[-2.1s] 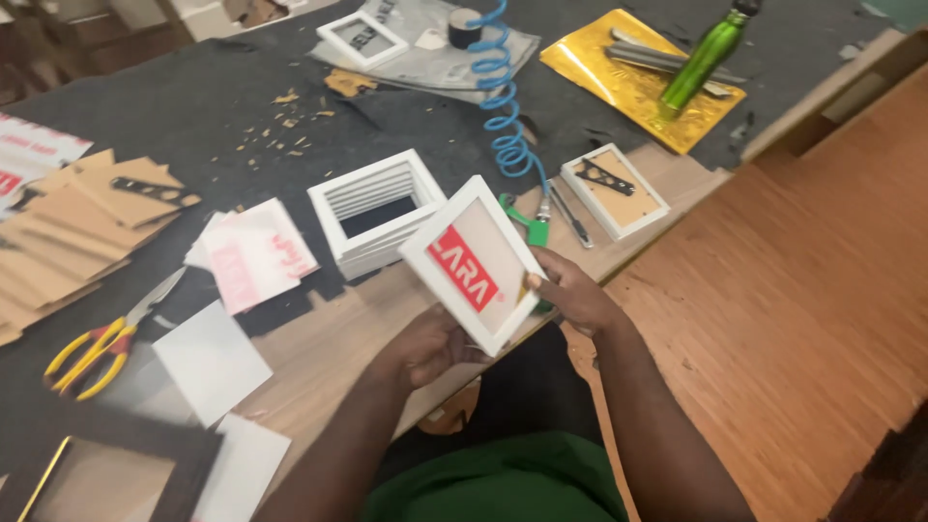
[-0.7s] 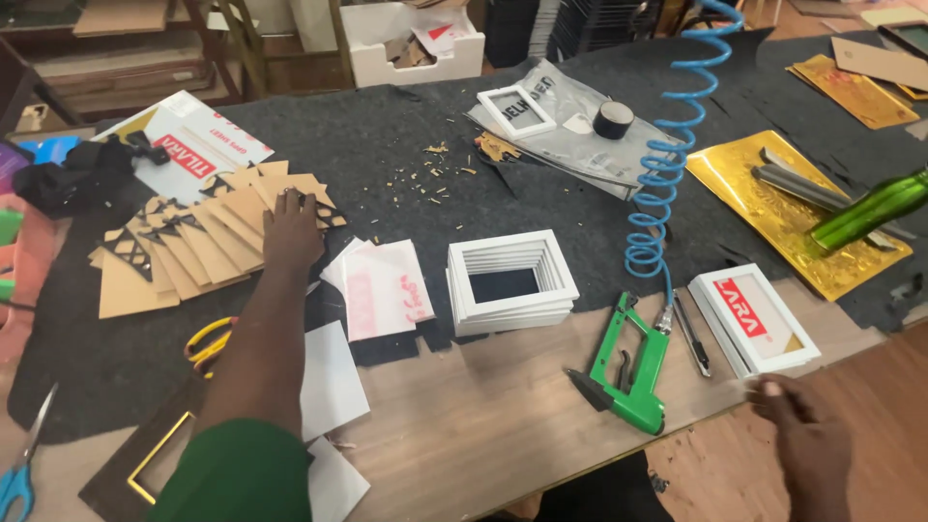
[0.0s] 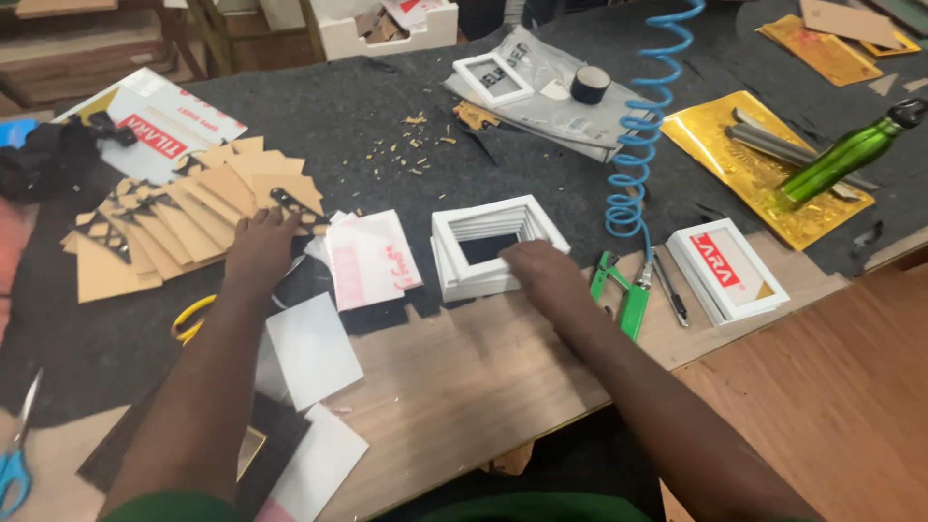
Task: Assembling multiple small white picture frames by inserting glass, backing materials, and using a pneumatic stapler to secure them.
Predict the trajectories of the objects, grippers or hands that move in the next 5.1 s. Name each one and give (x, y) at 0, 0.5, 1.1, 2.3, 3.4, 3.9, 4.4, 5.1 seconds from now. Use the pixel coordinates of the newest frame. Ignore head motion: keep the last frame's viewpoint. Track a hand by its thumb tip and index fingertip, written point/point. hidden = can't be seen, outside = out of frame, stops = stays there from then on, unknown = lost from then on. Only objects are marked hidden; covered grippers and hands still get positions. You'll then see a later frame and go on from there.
small white picture frame: (500, 236) (482, 382) (524, 409) stops
plastic sheet with small red marks: (373, 260) (372, 253) (383, 272) (475, 354) (476, 363) (477, 365) stops
left hand: (286, 236)/(297, 213) (415, 295)/(373, 244) (424, 310)/(381, 259) (503, 397)/(475, 324) (494, 402)/(477, 331) (499, 404)/(481, 333) (492, 409)/(475, 336) (507, 396)/(474, 336)
right hand: (519, 269)/(504, 253) (482, 355)/(464, 339) (477, 340)/(468, 317) (504, 379)/(482, 321) (501, 386)/(475, 338) (505, 383)/(477, 341) (508, 391)/(479, 343) (515, 401)/(485, 350)

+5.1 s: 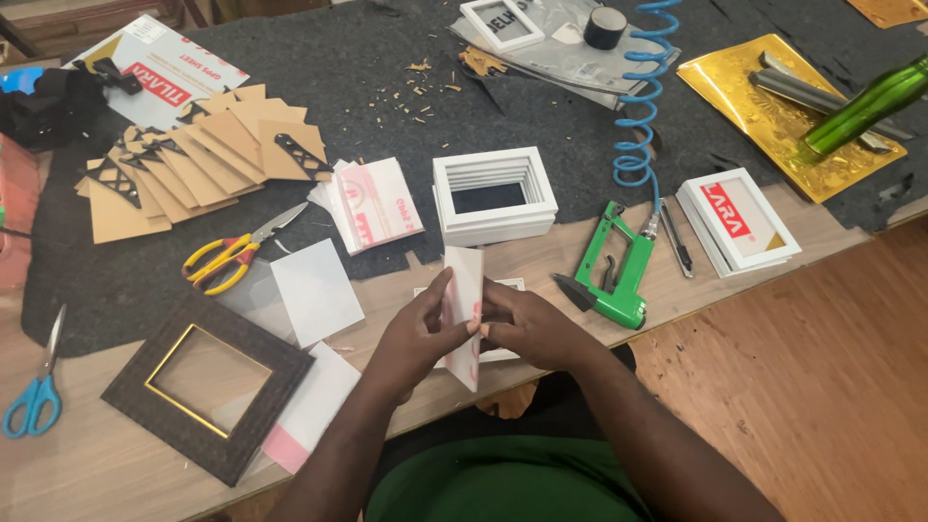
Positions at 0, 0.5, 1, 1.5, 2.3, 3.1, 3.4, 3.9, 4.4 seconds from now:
plastic sheet with small red marks: (461, 316) (464, 324) (509, 333) (526, 334) (535, 334) (467, 341) (464, 349) (494, 335) (445, 292)
plastic sheet with red LARA print: (473, 316) (468, 324) (508, 334) (521, 335) (531, 335) (545, 331) (548, 335) (548, 330) (636, 133)
left hand: (473, 327)/(449, 274) (475, 328)/(451, 275) (513, 332)/(498, 275) (518, 311)/(505, 252) (520, 301)/(528, 264) (460, 303)/(428, 254) (452, 304)/(457, 294) (474, 297)/(490, 293) (425, 292)/(423, 281)
right hand: (480, 331)/(456, 285) (492, 334)/(464, 278) (516, 362)/(506, 274) (523, 368)/(526, 271) (527, 379)/(538, 276) (577, 344)/(536, 306) (566, 321)/(549, 304) (566, 308)/(549, 296) (616, 202)/(598, 220)

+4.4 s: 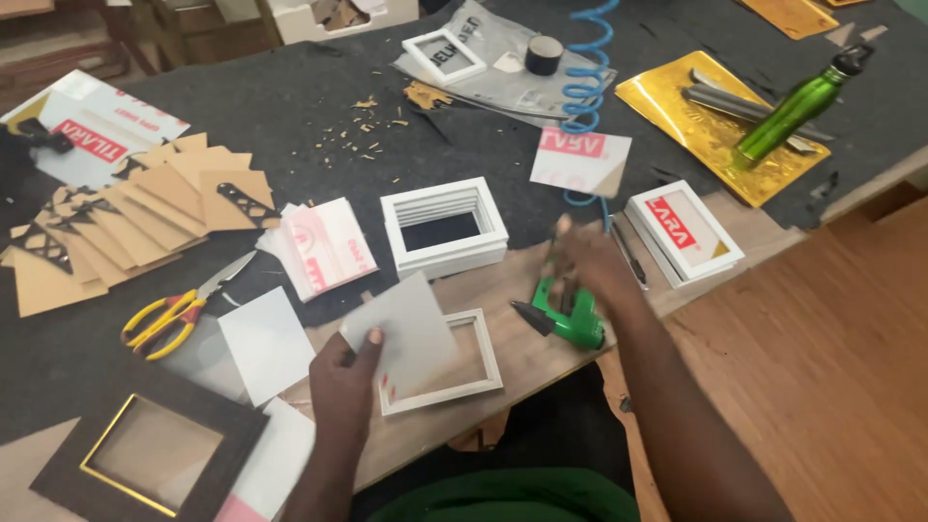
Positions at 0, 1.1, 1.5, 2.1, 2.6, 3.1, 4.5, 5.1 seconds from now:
plastic sheet with small red marks: (403, 335) (441, 362) (443, 364) (436, 368) (436, 364) (436, 364) hidden hidden
plastic sheet with red LARA print: (580, 161) (516, 220) stops
brown backing board with black stand: (238, 200) (238, 200) (238, 200) (238, 200) (227, 206) (270, 231) (439, 364) (433, 371)
green pneumatic stapler: (567, 300) (567, 300) (567, 300) (567, 300) (567, 300) (567, 300) (567, 295) (583, 277)
left hand: (382, 338)/(380, 326) (388, 377)/(382, 351) (387, 376)/(383, 352) (388, 372)/(371, 342) (233, 221)/(201, 206) (294, 307)/(292, 301) (399, 387)/(388, 354) (403, 388)/(398, 356)
right hand: (566, 230)/(551, 248) (479, 336)/(481, 335) (476, 342)/(483, 316) (486, 383)/(487, 341) (519, 376)/(514, 360) (491, 366)/(487, 355) (567, 301)/(601, 292) (579, 301)/(587, 275)

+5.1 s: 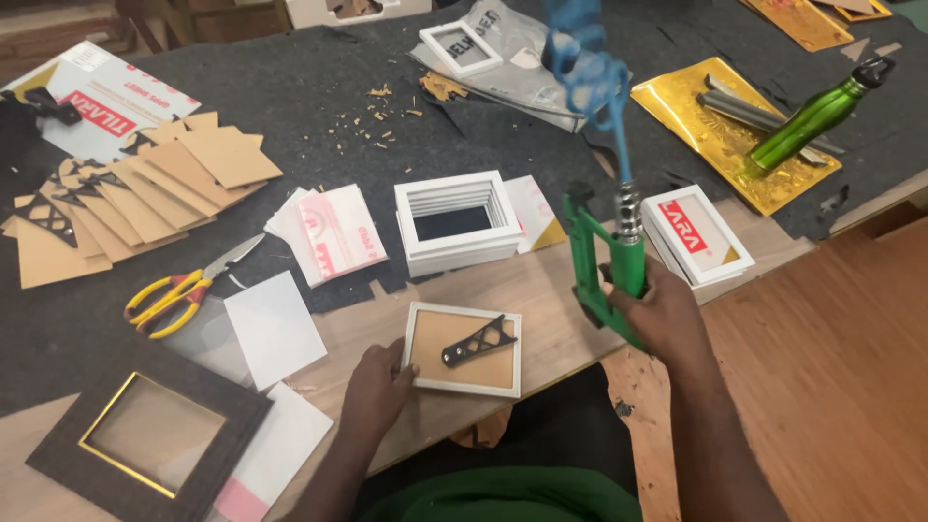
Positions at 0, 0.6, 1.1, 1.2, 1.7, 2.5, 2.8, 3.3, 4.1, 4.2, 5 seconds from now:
small white picture frame: (463, 349) (471, 346) (470, 346) (469, 345) (475, 341) (473, 332) (477, 330) (474, 335) (477, 327) (475, 329) (490, 328)
brown backing board with black stand: (463, 349) (469, 351) (468, 352) (467, 350) (474, 343) (464, 341) (473, 334) (473, 337) (472, 333) (474, 333) (489, 329)
green pneumatic stapler: (605, 268) (437, 311) (431, 313) (429, 308) (489, 285) (442, 295) (450, 266) (524, 276) (449, 272) (471, 267) (481, 256)
left hand: (416, 369)/(412, 338) (425, 358)/(417, 331) (424, 357)/(415, 329) (424, 357)/(415, 328) (437, 308)/(434, 293) (417, 339)/(427, 326) (424, 331)/(431, 317) (469, 372)/(465, 324) (434, 351)/(426, 313) (448, 367)/(440, 319) (435, 336)/(444, 320)
right hand: (603, 291)/(610, 265) (463, 332)/(457, 301) (458, 332)/(453, 292) (455, 330)/(452, 294) (505, 314)/(512, 277) (460, 317)/(472, 284) (471, 290)/(481, 254) (529, 299)/(541, 264) (466, 298)/(479, 262) (483, 298)/(498, 260) (497, 274)/(506, 239)

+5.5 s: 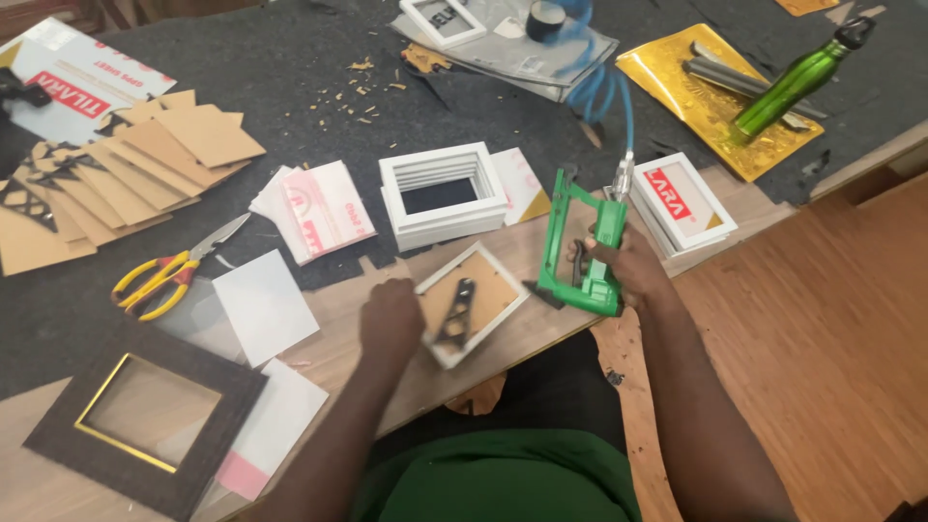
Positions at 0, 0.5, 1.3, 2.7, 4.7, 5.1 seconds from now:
small white picture frame: (467, 304) (470, 308) (709, 203) (690, 193) stops
brown backing board with black stand: (467, 304) (470, 308) (709, 203) (690, 192) stops
green pneumatic stapler: (580, 246) (565, 260) stops
plastic sheet with red GPPS print: (325, 210) (325, 210) (325, 210) (325, 210) (336, 210) (314, 193)
left hand: (417, 305)/(411, 299) (416, 284)/(424, 272) (442, 322)/(443, 313) (252, 180)/(251, 169) (372, 223)/(325, 193) (336, 202)/(310, 186)
right hand: (583, 243)/(588, 227) (575, 269)/(573, 267) (722, 235)/(723, 233) (485, 235)/(494, 216) unknown

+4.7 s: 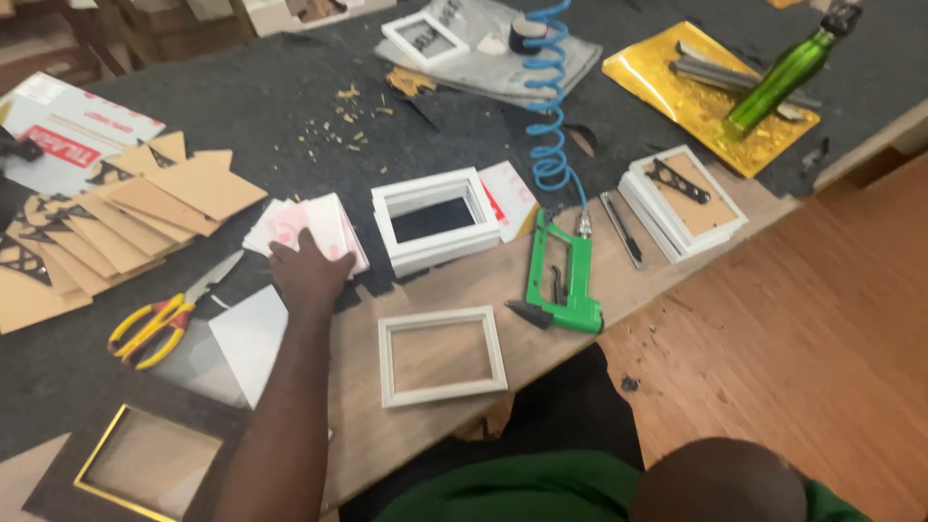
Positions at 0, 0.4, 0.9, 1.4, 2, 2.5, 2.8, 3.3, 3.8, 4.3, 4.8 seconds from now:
plastic sheet with red GPPS print: (319, 239) (296, 224) (295, 230) (298, 228) (266, 243) (258, 253) (260, 258) (253, 281) (463, 325) (463, 334) (446, 341)
plastic sheet with pink patch: hidden hidden (290, 232) (291, 229) (302, 234) (315, 231) stops
left hand: (354, 251)/(304, 224) (314, 234)/(289, 219) (293, 236)/(286, 222) (302, 230)/(289, 228) (263, 257)/(268, 244) (249, 266)/(253, 256) (237, 273)/(239, 265) (231, 302)/(236, 294) (413, 332)/(414, 316) (386, 349)/(375, 322) (391, 350)/(383, 322)

